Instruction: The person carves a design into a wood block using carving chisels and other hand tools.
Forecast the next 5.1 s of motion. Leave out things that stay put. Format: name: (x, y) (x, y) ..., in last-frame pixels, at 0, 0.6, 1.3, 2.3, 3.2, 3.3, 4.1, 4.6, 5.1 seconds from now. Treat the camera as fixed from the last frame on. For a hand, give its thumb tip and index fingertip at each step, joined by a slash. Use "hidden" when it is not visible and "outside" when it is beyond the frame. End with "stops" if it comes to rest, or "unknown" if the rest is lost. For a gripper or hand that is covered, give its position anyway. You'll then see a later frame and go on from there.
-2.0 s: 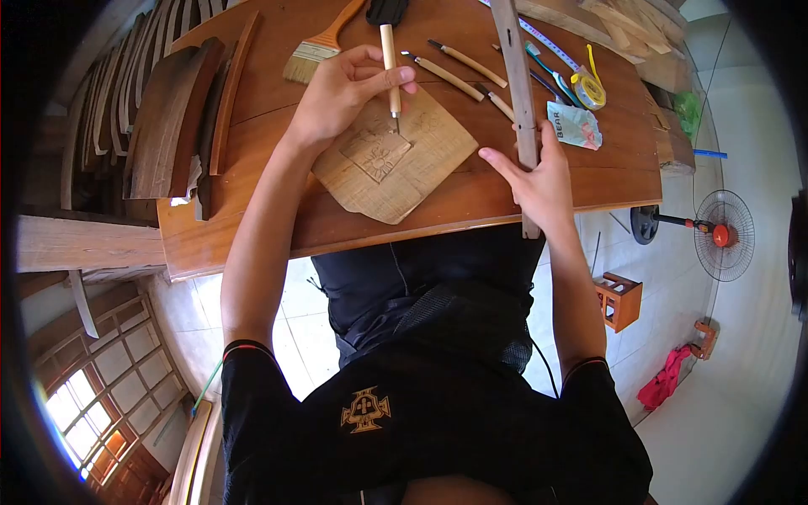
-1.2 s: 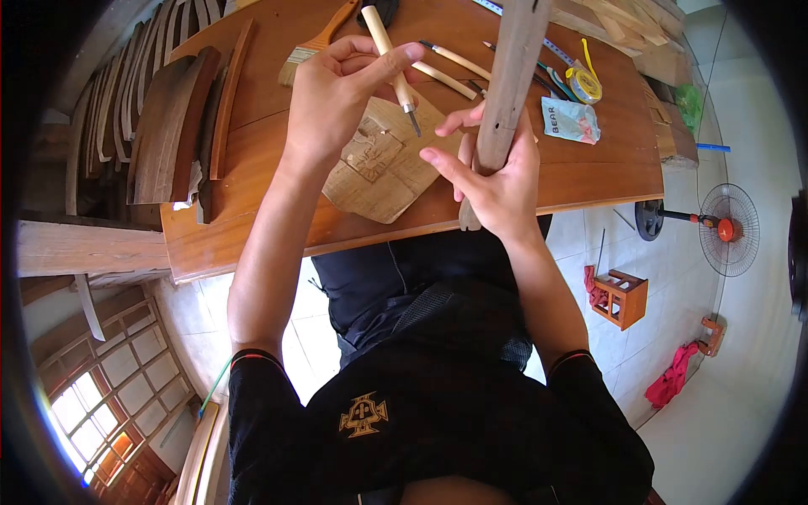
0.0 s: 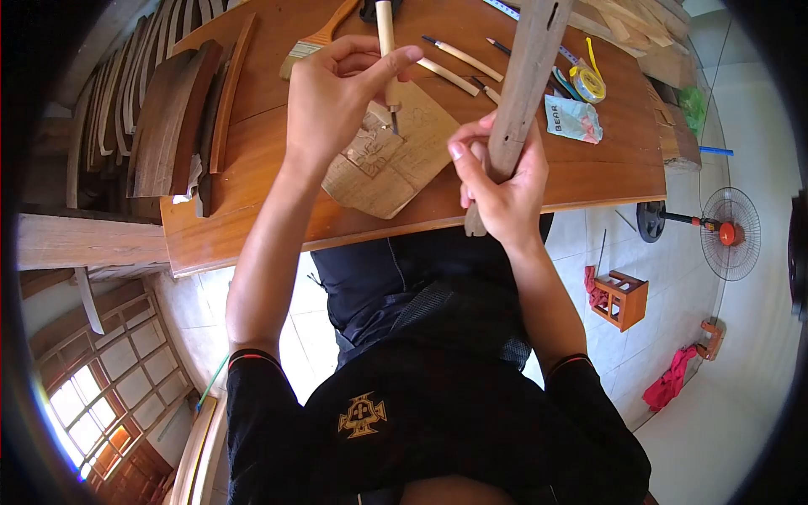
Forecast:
pale-handled carving chisel: (389, 63) (416, 78) (427, 84) (433, 92) (430, 102) (429, 103) (418, 91) (421, 93) (429, 99)
long wooden mallet stick: (516, 107) (528, 118) (524, 107) (535, 124) (560, 142) (532, 158) (550, 151) (538, 159) (538, 156)
left hand: (418, 54)/(398, 57) (434, 86)/(413, 68) (449, 93)/(427, 75) (437, 107)/(425, 96) (436, 112)/(428, 109) (437, 116)/(430, 105) (420, 107)/(414, 100) (423, 107)/(414, 100) (431, 111)/(422, 101)
right hand: (453, 146)/(485, 125) (495, 154)/(508, 140) (530, 126)/(512, 130) (548, 141)/(529, 150) (569, 161)/(544, 167) (546, 178)/(526, 188) (562, 177)/(538, 181) (552, 184)/(530, 188) (551, 181)/(529, 185)

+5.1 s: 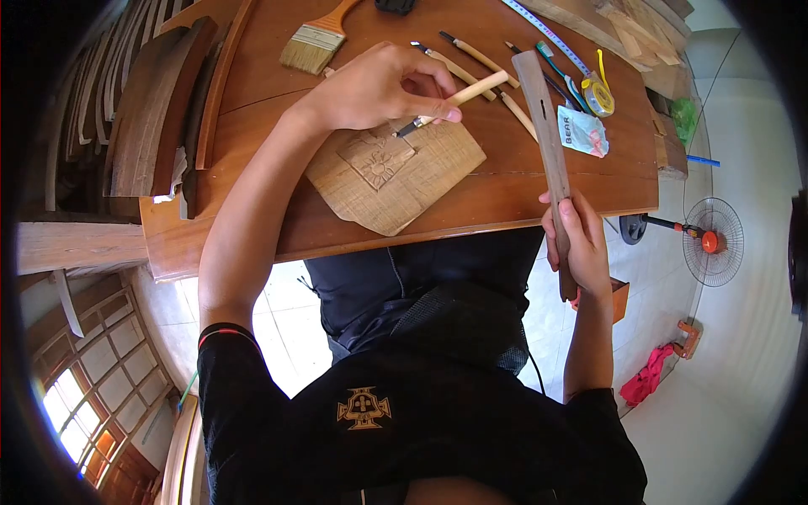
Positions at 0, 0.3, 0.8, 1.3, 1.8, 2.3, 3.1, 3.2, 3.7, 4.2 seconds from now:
pale-handled carving chisel: (452, 104) (453, 106) (451, 107) (451, 108) (451, 111) (448, 115) (438, 116) (437, 118) (434, 109) (364, 71)
long wooden mallet stick: (554, 172) (554, 172) (556, 173) (563, 168) (556, 171) (549, 178) (539, 181) (544, 180) (541, 176) (548, 166)
left hand: (455, 117)/(443, 105) (452, 119)/(440, 104) (455, 121)/(439, 103) (454, 118)/(440, 100) (451, 121)/(435, 100) (446, 128)/(431, 108) (437, 133)/(418, 112) (436, 131)/(419, 113) (433, 130)/(418, 115) (377, 95)/(366, 106)
right hand: (566, 199)/(542, 199) (567, 196)/(545, 196) (568, 201)/(546, 199) (574, 197)/(551, 196) (566, 198)/(544, 199) (558, 208)/(538, 209) (546, 216)/(526, 215) (552, 215)/(532, 213) (548, 210)/(526, 211) (555, 199)/(532, 198)

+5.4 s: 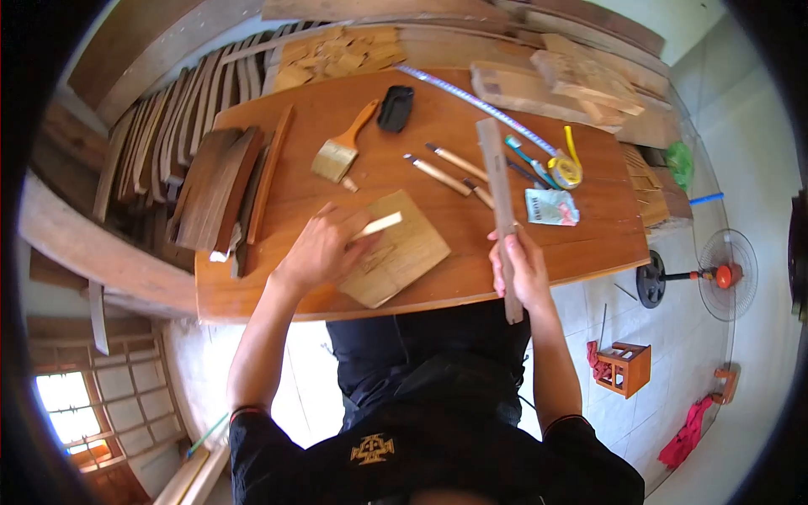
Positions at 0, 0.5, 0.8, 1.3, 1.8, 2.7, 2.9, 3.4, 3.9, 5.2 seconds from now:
pale-handled carving chisel: (369, 230) (337, 199) (369, 229) (377, 241) (370, 235) (326, 200) (334, 196) (309, 205) (383, 225) (486, 254)
long wooden mallet stick: (504, 217) (506, 216) (506, 216) (506, 216) (505, 215) (505, 215) (506, 215) (491, 216) (490, 216) (537, 218)
left hand: (373, 237)/(360, 235) (350, 215)/(349, 200) (363, 242)/(364, 228) (366, 245)/(375, 237) (365, 244)/(366, 233) (330, 207)/(337, 211) (338, 200)/(342, 198) (320, 216)/(324, 207) (381, 245)/(382, 231) (389, 258)/(387, 249)
right hand: (512, 232)/(491, 238) (514, 231)/(494, 236) (514, 231)/(493, 235) (512, 233)/(493, 238) (513, 232)/(492, 239) (513, 231)/(492, 235) (514, 231)/(493, 235) (489, 248)/(483, 239) (481, 252)/(482, 241) (500, 242)/(513, 231)

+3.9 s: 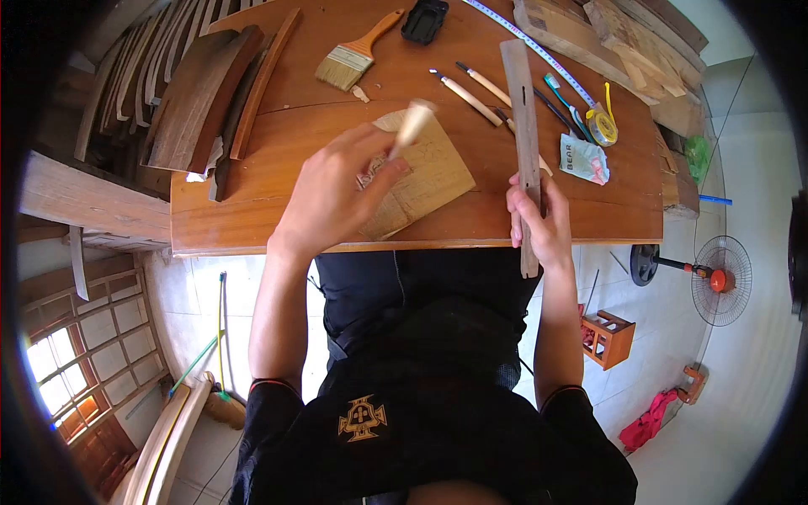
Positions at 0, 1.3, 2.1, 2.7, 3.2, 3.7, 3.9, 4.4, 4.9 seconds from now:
pale-handled carving chisel: (403, 141) (515, 196) (516, 195) (517, 194) (492, 152) (495, 151) (495, 152) (493, 154) (486, 156)
long wooden mallet stick: (528, 154) (576, 168) (576, 170) (575, 172) (554, 150) (558, 154) (559, 152) (565, 210) (547, 243)
carved wood block: (407, 177) (407, 177) (407, 177) (397, 169) (429, 155) (426, 168) stops
left hand: (399, 166)/(401, 149) (404, 183)/(403, 172) (301, 113)/(309, 103) (401, 222)/(337, 145) (419, 203)/(385, 117) (483, 140)/(483, 134) (489, 155)/(484, 147) (487, 161)/(482, 153) (483, 164)/(478, 156)
right hand: (513, 193)/(512, 179) (533, 185)/(547, 176) unknown

